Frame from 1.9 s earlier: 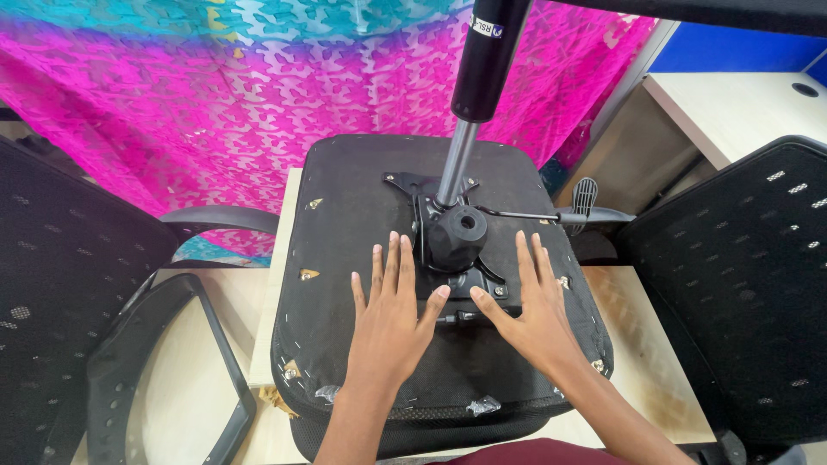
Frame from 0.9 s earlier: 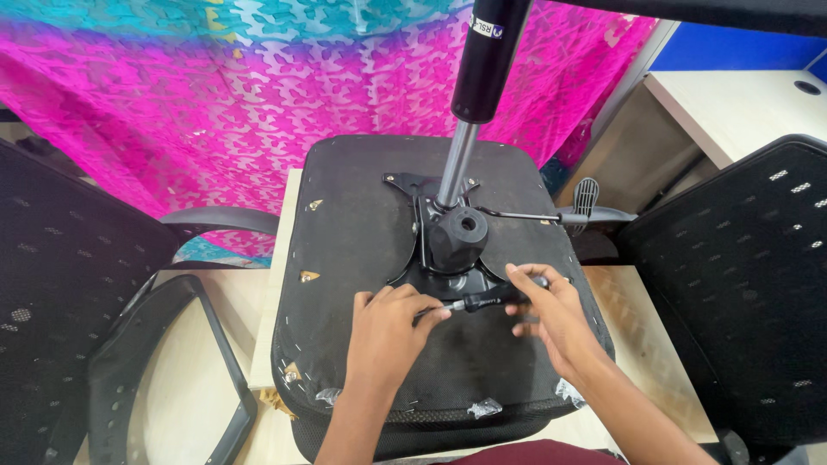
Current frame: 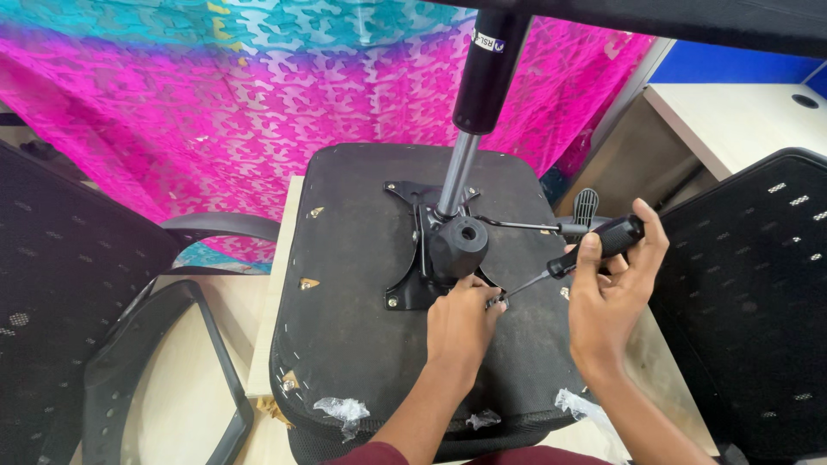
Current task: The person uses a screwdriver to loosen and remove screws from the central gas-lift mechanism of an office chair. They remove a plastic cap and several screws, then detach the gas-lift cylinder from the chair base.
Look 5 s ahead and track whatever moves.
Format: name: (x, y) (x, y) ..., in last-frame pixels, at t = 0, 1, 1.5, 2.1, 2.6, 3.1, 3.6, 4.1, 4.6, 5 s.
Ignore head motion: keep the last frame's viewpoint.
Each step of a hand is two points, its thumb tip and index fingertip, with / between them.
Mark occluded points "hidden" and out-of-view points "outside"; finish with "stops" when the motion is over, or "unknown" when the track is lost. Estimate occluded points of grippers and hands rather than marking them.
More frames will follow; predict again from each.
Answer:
black-handled screwdriver: (566, 264) (557, 262) (541, 254) (546, 259) (549, 254) (557, 247) stops
left hand: (501, 305)/(496, 293) (503, 302)/(496, 298) (502, 304)/(497, 297) (505, 306)/(500, 299) (529, 289)/(521, 247) (575, 265)/(559, 212) (572, 267)/(559, 222) (569, 261)/(560, 218) (571, 261)/(558, 223) (572, 263)/(559, 228)
right hand: (585, 238)/(638, 202) (560, 230)/(610, 199) (561, 225)/(577, 184) (560, 222)/(577, 194) (576, 222)/(596, 183) (586, 227)/(616, 185) (592, 227)/(619, 184) (585, 229)/(591, 187) (581, 230)/(596, 195) (588, 232)/(600, 195)

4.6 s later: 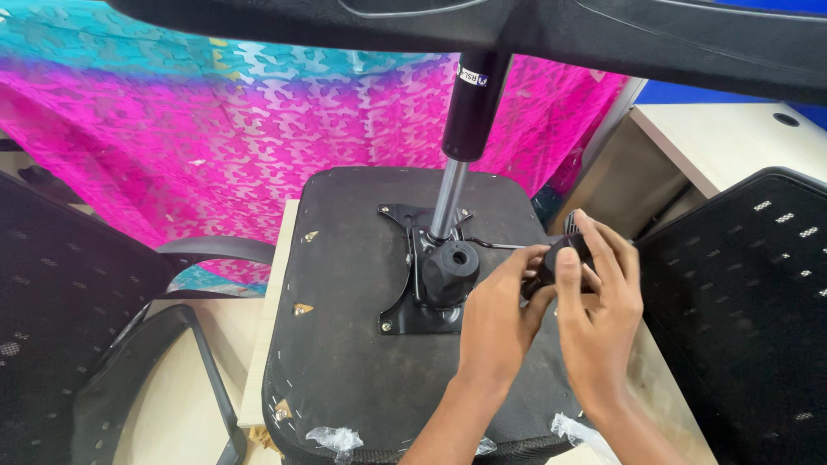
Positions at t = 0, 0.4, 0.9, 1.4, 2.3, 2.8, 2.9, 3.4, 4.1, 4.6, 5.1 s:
right hand: (566, 255)/(580, 221) (573, 257)/(584, 221) (559, 254)/(579, 220) (554, 252)/(590, 201) (567, 249)/(573, 212) (574, 247)/(581, 213) (555, 249)/(574, 212) (566, 248)/(585, 209) (562, 247)/(579, 212) (563, 248)/(591, 207) (580, 250)/(599, 209)

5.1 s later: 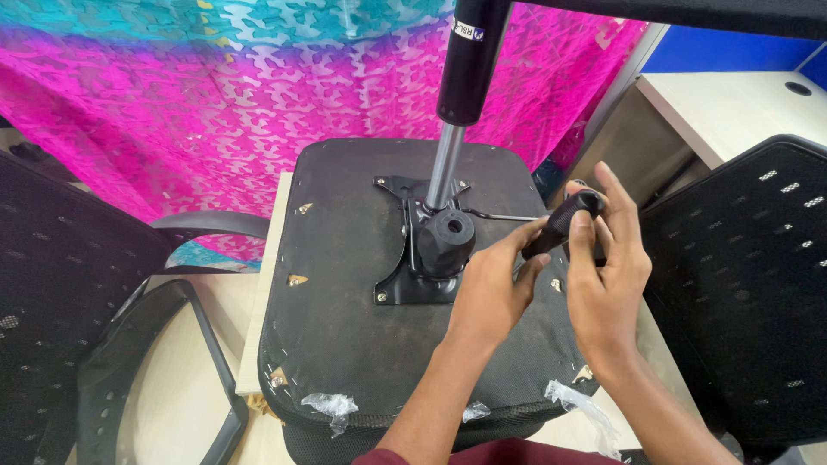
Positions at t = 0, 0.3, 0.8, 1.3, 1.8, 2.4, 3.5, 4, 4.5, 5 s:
right hand: (575, 215)/(597, 172) (562, 207)/(584, 165) (580, 218)/(604, 171) (574, 215)/(584, 176) (558, 215)/(578, 176) (575, 214)/(598, 170) (570, 207)/(590, 166) (585, 210)/(604, 167) (578, 206)/(592, 167) (563, 214)/(585, 176)

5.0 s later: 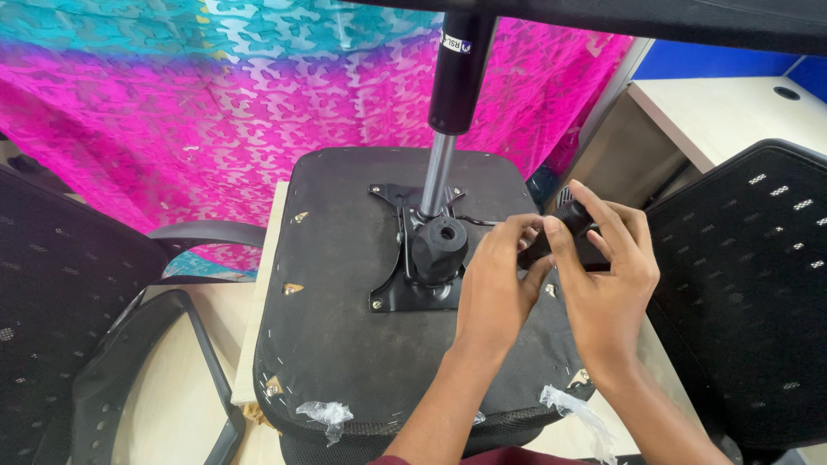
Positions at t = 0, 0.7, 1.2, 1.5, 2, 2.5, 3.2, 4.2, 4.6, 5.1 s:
left hand: (553, 261)/(538, 223) (554, 258)/(541, 217) (555, 259)/(539, 213) (558, 258)/(541, 221) (552, 257)/(531, 220) (554, 256)/(534, 210) (492, 303)/(489, 290) stops

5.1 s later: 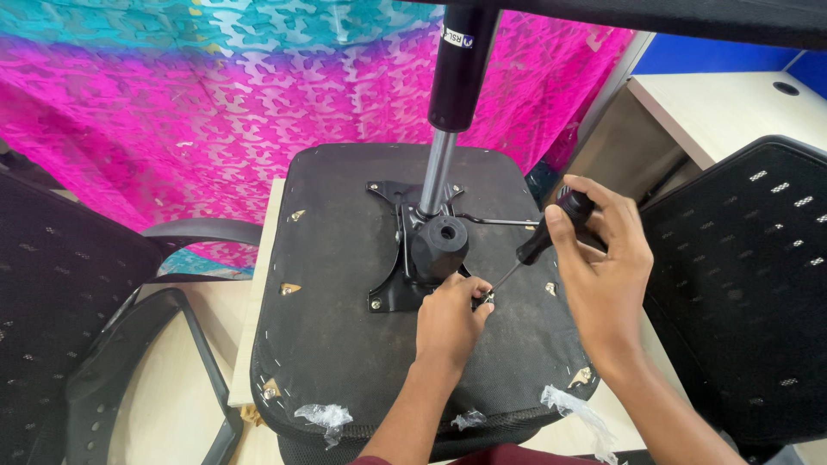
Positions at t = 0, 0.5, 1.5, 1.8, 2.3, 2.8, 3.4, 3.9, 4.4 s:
black-handled screwdriver: (532, 248) (568, 240) (405, 264) (397, 264) (387, 257) (391, 247) (391, 257) stops
silver screw: (490, 297) (486, 298) (438, 319) stops
left hand: (488, 307)/(487, 290) (488, 296)/(484, 295) (375, 309)/(366, 305) (374, 308)/(364, 307) (382, 306)/(362, 284) (394, 267)/(381, 228) (407, 267)/(377, 231) (407, 272)/(375, 220) (405, 267)/(382, 220)
right hand: (554, 214)/(566, 184) (628, 212)/(646, 177) (434, 239)/(443, 204) (404, 237)/(415, 200) (399, 222)/(389, 177) (404, 232)/(389, 190) (391, 244)/(393, 189) (384, 252)/(388, 196) (386, 244)/(396, 180)

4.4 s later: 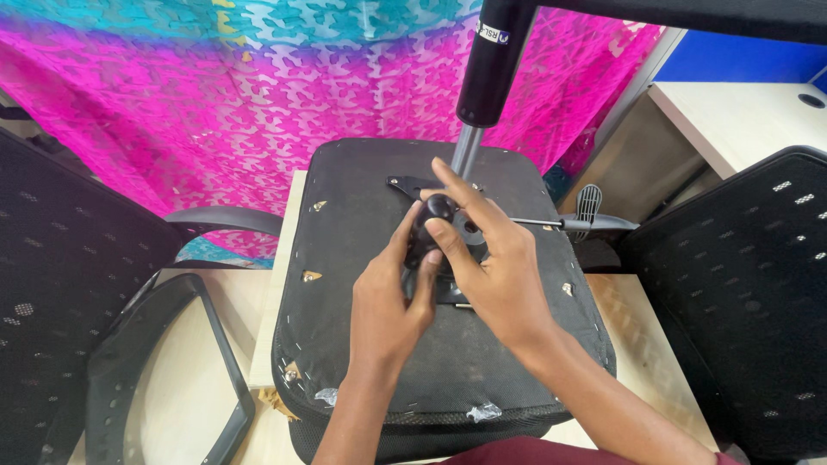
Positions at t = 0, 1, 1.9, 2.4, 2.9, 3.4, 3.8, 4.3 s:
black-handled screwdriver: (421, 243) (429, 236) (430, 245) (426, 248) (430, 236) (431, 230) (431, 228) (425, 236)
right hand: (424, 226)/(436, 164) (445, 215)/(450, 162) (437, 229)/(451, 165) (430, 233)/(436, 176) (440, 218)/(452, 154) (450, 211)/(447, 161) (451, 214)/(455, 158) (430, 218)/(436, 161)

